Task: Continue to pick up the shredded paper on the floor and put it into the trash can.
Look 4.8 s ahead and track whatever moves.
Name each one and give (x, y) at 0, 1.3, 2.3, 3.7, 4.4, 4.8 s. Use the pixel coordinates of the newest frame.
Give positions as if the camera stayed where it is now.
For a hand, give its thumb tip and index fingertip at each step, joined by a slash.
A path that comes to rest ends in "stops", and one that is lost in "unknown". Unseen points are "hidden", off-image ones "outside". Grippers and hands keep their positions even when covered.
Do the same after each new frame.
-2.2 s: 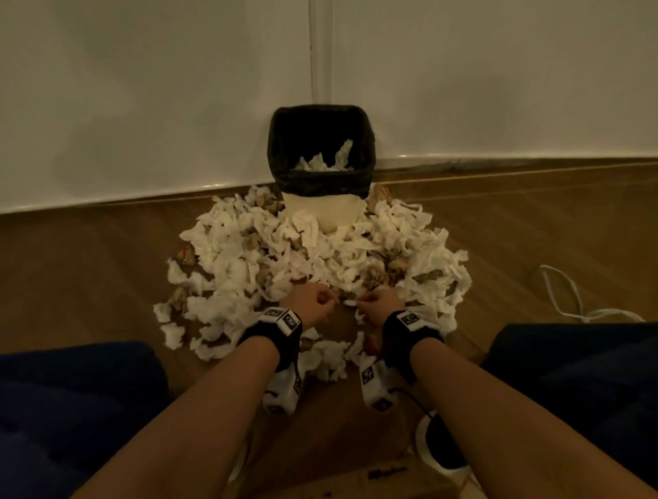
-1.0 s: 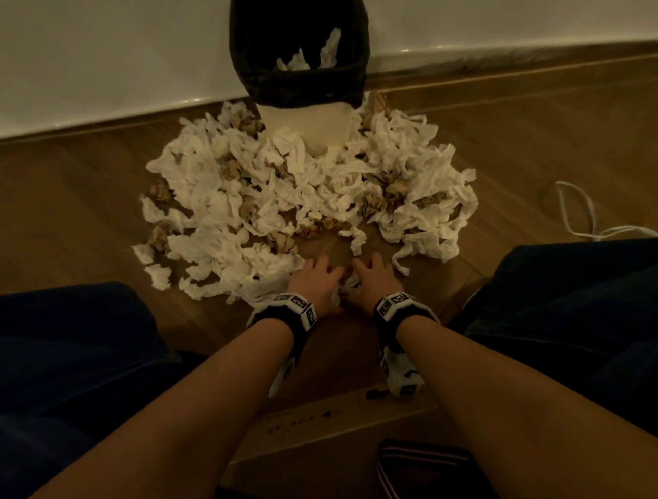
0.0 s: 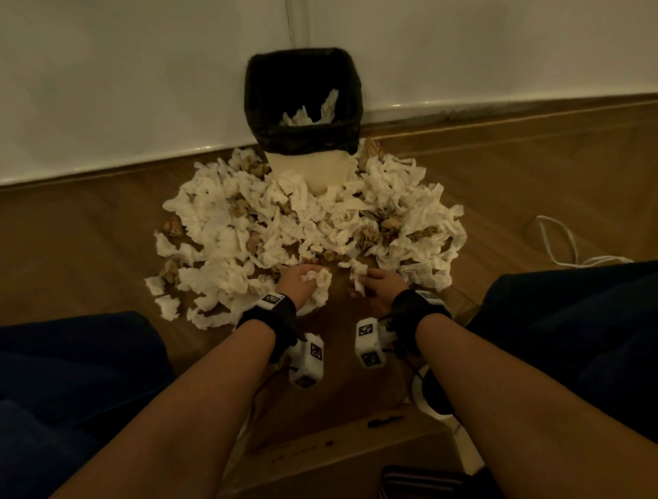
long crumpled white paper bunch: (319, 285) (278, 22) outside (299, 109) stops
white and reddish paper scraps: (358, 275) (360, 89) outside (331, 107) stops
brown and white paper wad: hidden hidden hidden (273, 318) (273, 318) (294, 285)
left hand: (321, 276)/(326, 271) (269, 20)/outside outside (298, 145)/(311, 143) (324, 297)/(321, 290) (337, 299)/(293, 286)
right hand: (358, 279)/(355, 274) (361, 85)/(350, 70) outside (364, 149)/(356, 150) (360, 263)/(354, 263) (346, 279)/(364, 265)

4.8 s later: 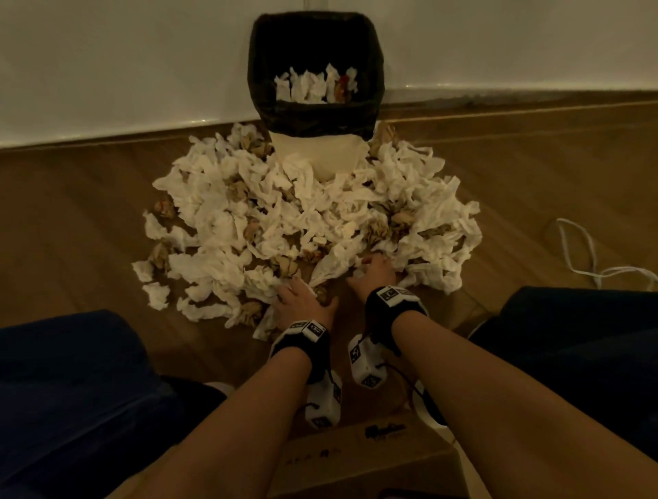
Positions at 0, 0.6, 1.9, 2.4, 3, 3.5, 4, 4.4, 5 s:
brown and white paper wad: (293, 285) (288, 279) (301, 213) (270, 54) (294, 44) (314, 88) stops
wide white paper shred: (335, 264) (329, 270) (376, 185) (388, 47) (346, 63) (346, 86) stops
crumpled brown paper scraps: (298, 344) (298, 344) (298, 344) (298, 344) (298, 344) (298, 344) (298, 344) (298, 344) (278, 332)
crumpled brown paper ball: hidden hidden hidden hidden hidden hidden (303, 262) (303, 262) (286, 265)
left hand: (337, 298)/(291, 281) (316, 296)/(299, 284) (308, 220)/(305, 211) (272, 66)/(267, 46) (304, 57)/(292, 36) (296, 65)/(299, 56) (308, 199)/(312, 197) (288, 290)/(285, 290) (316, 333)/(290, 317)
right hand: (347, 277)/(367, 263) (334, 261)/(356, 249) (378, 197)/(382, 184) (413, 57)/(412, 70) (365, 53)/(366, 45) (373, 67)/(371, 50) (375, 196)/(373, 188) (334, 253)/(331, 245) (298, 271)/(286, 259)

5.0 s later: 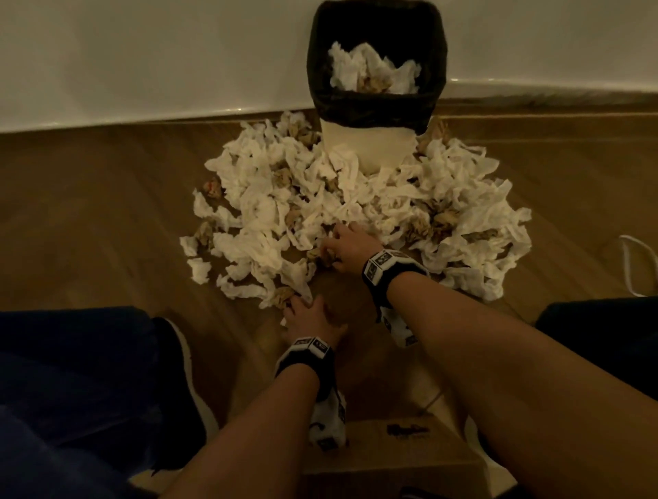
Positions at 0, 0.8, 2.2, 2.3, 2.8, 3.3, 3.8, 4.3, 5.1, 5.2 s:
crumpled brown paper scraps: (310, 318) (287, 299) (302, 216) hidden hidden hidden (366, 72) (360, 75) stops
crumpled brown paper ball: (325, 254) (323, 253) (394, 235) (401, 210) (445, 31) (420, 21) (390, 66) stops
left hand: (346, 325)/(322, 306) (323, 315)/(319, 303) (314, 203)/(319, 231) (312, 174)/(322, 208) (346, 15)/(346, 29) (367, 20)/outside (369, 45)/(360, 47) (377, 95)/(389, 86) (358, 247)/(362, 228) (353, 256)/(359, 234)
right hand: (334, 262)/(324, 248) (333, 254)/(321, 251) (386, 241)/(385, 240) (400, 214)/(389, 208) (444, 39)/(431, 31) (421, 22)/(419, 3) (393, 58)/(398, 60) (445, 98)/(437, 106) (372, 250)/(372, 224) (366, 262)/(359, 232)

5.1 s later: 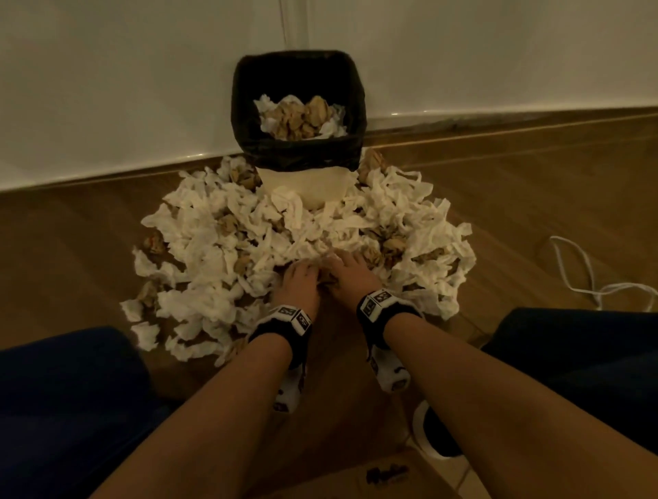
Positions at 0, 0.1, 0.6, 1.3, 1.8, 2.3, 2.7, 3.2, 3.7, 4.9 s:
small white paper wad: hidden hidden (306, 264) (303, 279) (304, 280) (292, 280) (259, 199) (285, 92) (298, 133) (298, 133)
small white and tan paper scraps: (336, 274) (336, 273) (338, 268) (348, 278) (349, 285) (352, 270) (350, 199) (348, 89) (329, 130) (329, 130)
left hand: (313, 284)/(315, 263) (310, 293)/(314, 270) (312, 287)/(320, 258) (298, 282)/(301, 272) (298, 267)/(291, 278) (287, 270)/(296, 266) (231, 147)/(235, 169) (276, 38)/(291, 51) (254, 73)/(265, 74) (308, 330)/(305, 297)
right hand: (328, 285)/(325, 259) (324, 297)/(313, 267) (335, 294)/(331, 271) (345, 269)/(349, 273) (344, 273)/(348, 287) (344, 253)/(335, 253) (383, 134)/(375, 162) (366, 31)/(331, 54) (392, 102)/(375, 101) (319, 279)/(299, 257)

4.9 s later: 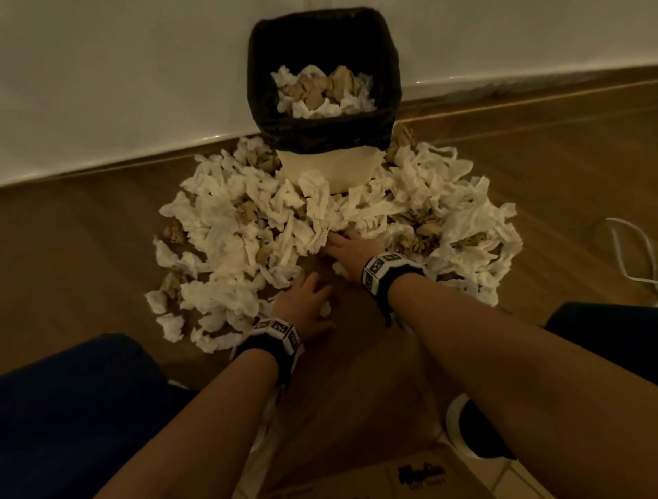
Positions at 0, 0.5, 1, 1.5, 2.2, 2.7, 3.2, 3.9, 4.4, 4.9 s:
crumpled white paper shreds: (285, 270) (285, 270) (283, 260) (276, 232) (250, 160) (276, 57) (292, 90) stops
twisted white paper strip: hidden (347, 247) (361, 249) (368, 245) (382, 149) (385, 53) (342, 91) stops
crumpled white paper clump: hidden hidden hidden (330, 257) (330, 257) (330, 257) (330, 257) (330, 257) (347, 242) (337, 250)
left hand: (332, 322)/(329, 287) (308, 281)/(312, 274) (294, 281)/(288, 263) (278, 236)/(278, 231) (256, 183)/(269, 156) (272, 11)/(312, 27) (250, 9)/(280, 18) (348, 210)/(361, 219) (350, 258)/(347, 234) (335, 274)/(338, 262)
right hand: (343, 268)/(322, 245) (350, 268)/(339, 261) (346, 249)/(360, 263) (363, 230)/(354, 228) (396, 128)/(390, 160) outside/(382, 2) outside/(372, 30) (421, 182)/(407, 193) (392, 257)/(393, 233) (386, 283)/(389, 246)

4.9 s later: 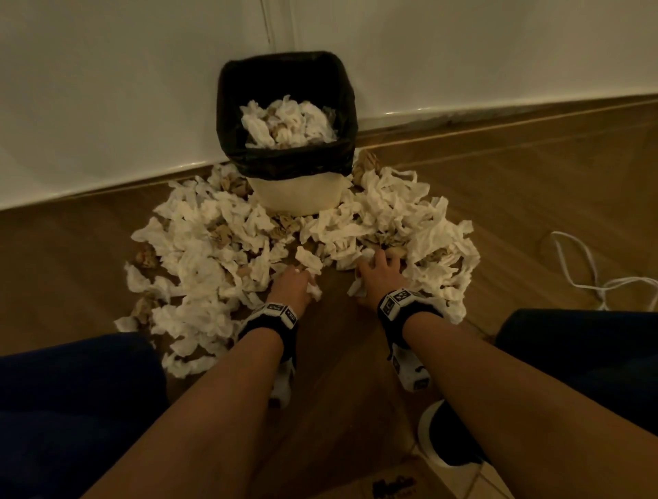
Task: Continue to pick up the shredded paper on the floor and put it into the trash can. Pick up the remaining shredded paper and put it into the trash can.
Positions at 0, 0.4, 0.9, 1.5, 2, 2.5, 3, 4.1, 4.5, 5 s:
crumpled white paper clump: (309, 270) (312, 284) (298, 278) (293, 273) (285, 256) (265, 173) (245, 73) (276, 117) stops
brown paper ball with white strip: (385, 254) (383, 256) (378, 255) (386, 254) (380, 256) (370, 142) (329, 71) (323, 115) stops
left hand: (309, 292)/(311, 280) (299, 275)/(303, 274) (289, 268)/(291, 257) (283, 258)/(284, 244) (280, 256)/(282, 236) (248, 152)/(260, 142) (234, 57)/(253, 66) (327, 221)/(333, 229) (353, 320)/(365, 306) (346, 299)/(350, 292)
right hand: (357, 300)/(359, 264) (365, 298)/(350, 279) (365, 258)/(362, 254) (385, 258)/(384, 260) (375, 238)/(375, 247) (375, 116)/(364, 132) (343, 37)/(306, 39) (388, 216)/(381, 223) (365, 262)/(362, 252) (370, 292)/(360, 270)

